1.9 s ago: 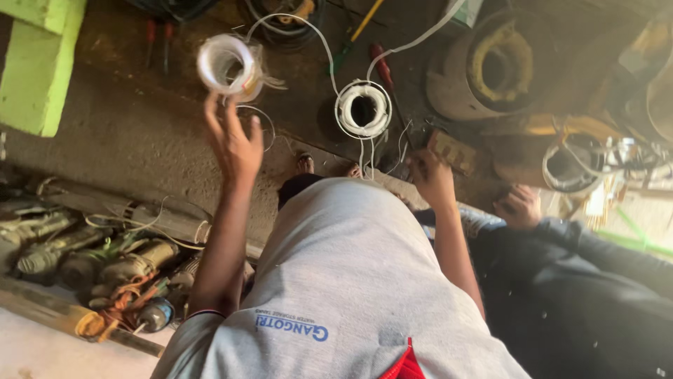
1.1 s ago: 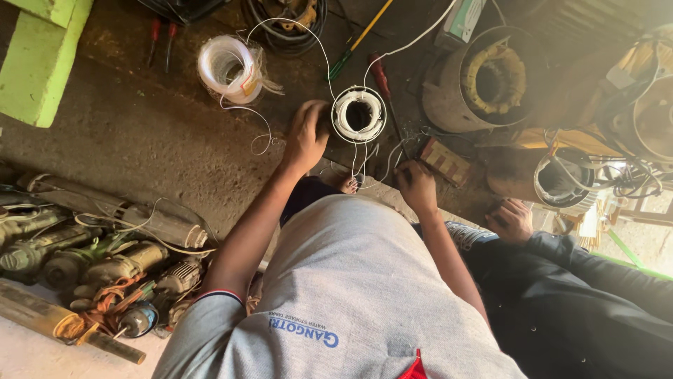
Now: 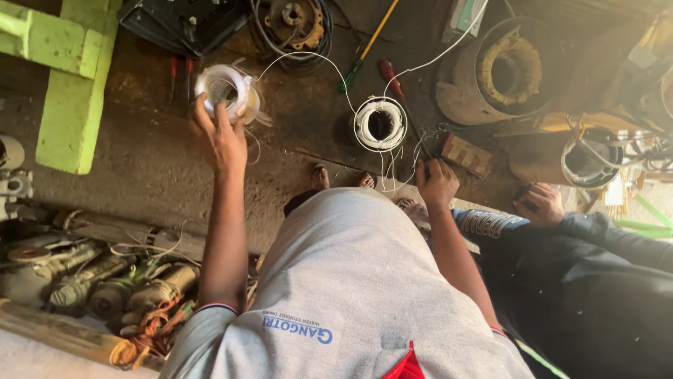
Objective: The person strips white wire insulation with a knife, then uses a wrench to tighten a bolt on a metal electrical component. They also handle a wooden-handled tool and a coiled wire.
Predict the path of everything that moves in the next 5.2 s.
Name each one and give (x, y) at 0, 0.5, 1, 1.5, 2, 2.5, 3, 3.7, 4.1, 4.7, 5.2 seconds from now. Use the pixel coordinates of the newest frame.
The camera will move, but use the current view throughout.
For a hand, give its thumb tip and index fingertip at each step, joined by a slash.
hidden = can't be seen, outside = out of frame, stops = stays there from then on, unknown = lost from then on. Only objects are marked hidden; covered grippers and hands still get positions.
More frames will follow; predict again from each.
left hand: (244, 122)/(227, 105) (323, 161)/(324, 156) (336, 169)/(338, 164) (336, 168)/(338, 161) (342, 169)/(343, 163) (346, 171)/(347, 165) stops

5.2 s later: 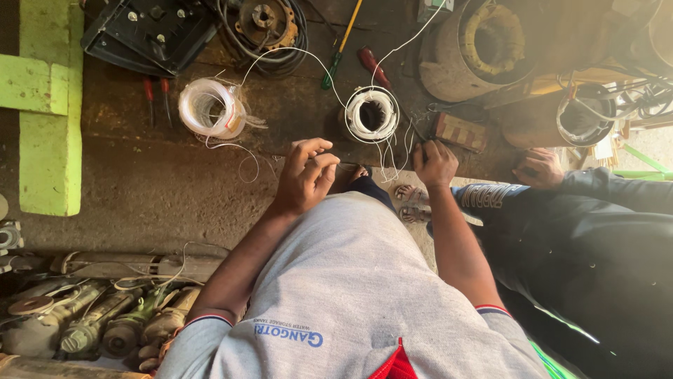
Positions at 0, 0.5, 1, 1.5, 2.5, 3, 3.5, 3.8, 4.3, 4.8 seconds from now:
small knife: hidden hidden hidden hidden hidden (30, 66) (363, 180) (510, 184) (459, 166) (452, 155)
white stator lead wire: hidden hidden hidden hidden hidden hidden hidden (423, 178) (445, 140) (460, 147)
left hand: (335, 164)/(335, 159) (338, 168)/(338, 162) (329, 160)/(329, 155) (108, 56)/(98, 50) (74, 98)/(14, 80) (56, 91)/(38, 84) (365, 171)/(366, 159) (415, 164)/(435, 156) (434, 137)/(426, 128) (442, 151)/(436, 142)
right hand: (420, 144)/(426, 154) (419, 144)/(426, 154) (419, 144)/(426, 153) (420, 145)/(427, 155) (431, 148)/(437, 153) (437, 149)/(440, 147) (427, 190)/(425, 157) (498, 167)/(488, 145) (467, 179)/(462, 158) (455, 173)/(448, 133)

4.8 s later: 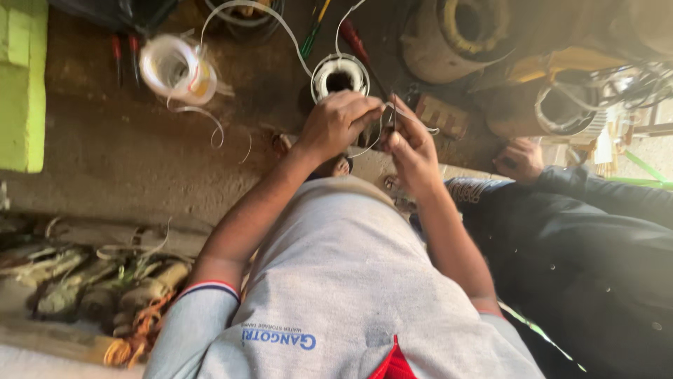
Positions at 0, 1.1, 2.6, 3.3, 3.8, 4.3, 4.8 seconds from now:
small knife: (392, 120) (405, 122) (376, 116) (449, 138) (403, 149) (371, 100) (372, 110)
white stator lead wire: (400, 111) (417, 122) (403, 121) (407, 123) (443, 113) (440, 110) (434, 111)
left hand: (381, 113)/(376, 104) (378, 120)/(363, 124) (375, 124)/(370, 115) (375, 120)/(354, 125) (375, 120)/(362, 122) stops
right hand: (392, 137)/(393, 98) (404, 139)/(404, 115) (375, 131)/(376, 111) (440, 149)/(450, 123) (403, 156)/(399, 138) (364, 118)/(369, 90) (372, 116)/(364, 96)

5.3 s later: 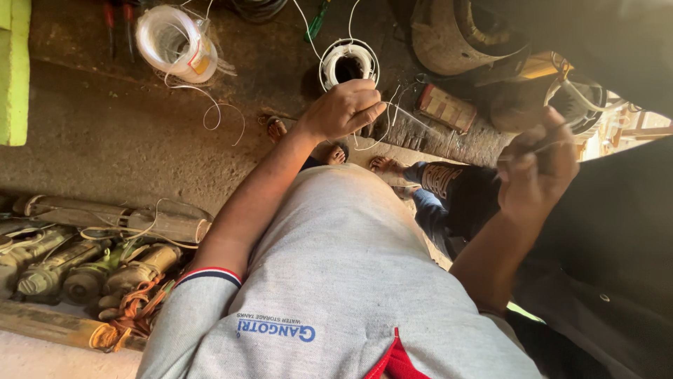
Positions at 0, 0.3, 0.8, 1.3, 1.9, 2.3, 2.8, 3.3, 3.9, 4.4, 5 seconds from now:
small knife: (520, 151) (452, 178) (467, 188) (389, 97) (526, 115) (398, 123) (387, 103) (395, 110) (416, 133) (405, 91) (507, 112)
white stator lead wire: (415, 119) (393, 118) (429, 82) (426, 78) (447, 104) (436, 79) (452, 76) (442, 144) (423, 73) (437, 71) (407, 105)
left hand: (382, 107)/(359, 112) (385, 107)/(362, 111) (380, 100)/(361, 108) (384, 109)/(373, 108) (383, 105)/(362, 111) (386, 107)/(368, 110) (384, 109)/(374, 107) (385, 109)/(367, 112) (384, 109)/(364, 112) (385, 113)/(365, 112) (380, 108)/(358, 111)
right hand: (523, 154)/(539, 115) (462, 182)/(464, 154) (463, 186)/(478, 158) (388, 115)/(383, 93) (513, 127)/(527, 101) (402, 136)/(411, 98) (390, 119)/(384, 100) (396, 127)/(399, 105) (423, 143)/(415, 127) (398, 106)/(402, 80) (525, 127)/(525, 108)

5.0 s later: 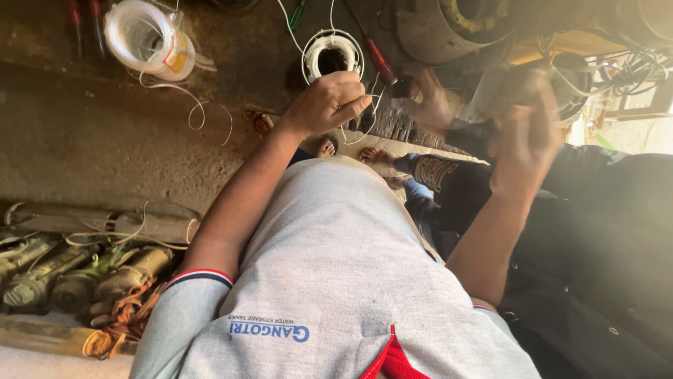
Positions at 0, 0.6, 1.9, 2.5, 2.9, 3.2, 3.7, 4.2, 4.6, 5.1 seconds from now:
small knife: (494, 100) (386, 97) (396, 108) (422, 118) (451, 138) (401, 130) (399, 134) (364, 107) (339, 91) (338, 96)
white stator lead wire: (394, 97) (426, 56) (447, 76) (453, 128) (364, 107) (339, 63) (337, 17) stops
white stator lead wire: (368, 130) (368, 130) (368, 130) (368, 130) (368, 130) (368, 130) (368, 130) (381, 87) (355, 105) (347, 100)
left hand: (367, 100)/(345, 105) (371, 103)/(350, 106) (383, 106)/(371, 102) (394, 121)/(371, 123) (377, 112)/(356, 116) (363, 14)/(351, 18) (344, 122)/(354, 118) (348, 94)/(348, 84) (329, 94)/(331, 84) (314, 91)/(319, 73)
right hand: (512, 114)/(511, 95) (387, 111)/(378, 93) (399, 125)/(402, 90) (427, 137)/(422, 116) (469, 144)/(456, 131) (404, 144)/(401, 121) (402, 150)/(399, 130) (358, 119)/(367, 85) (336, 104)/(339, 82) (335, 105)/(340, 83)

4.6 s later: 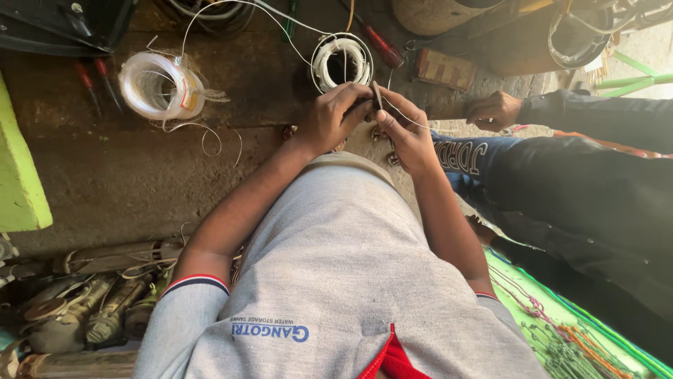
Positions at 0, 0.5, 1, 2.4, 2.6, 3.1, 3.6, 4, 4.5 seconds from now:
small knife: (377, 99) (378, 105) (372, 101) (361, 93) (365, 94) (385, 130) (369, 99) (427, 115) (381, 113)
white stator lead wire: (405, 116) (400, 116) (401, 132) (427, 114) (422, 114) (403, 93) (414, 98) (400, 107) (429, 113)
left hand: (371, 106)/(370, 95) (357, 108)/(357, 89) (366, 111)/(351, 105) (363, 110)/(357, 101) (363, 109)/(356, 103) stops
right hand: (378, 114)/(375, 88) (378, 115)/(376, 90) (370, 116)/(372, 97) (360, 104)/(361, 81) (368, 107)/(365, 83) (381, 146)/(384, 118) (366, 113)/(364, 94) (423, 130)/(431, 106) (379, 126)/(379, 98)

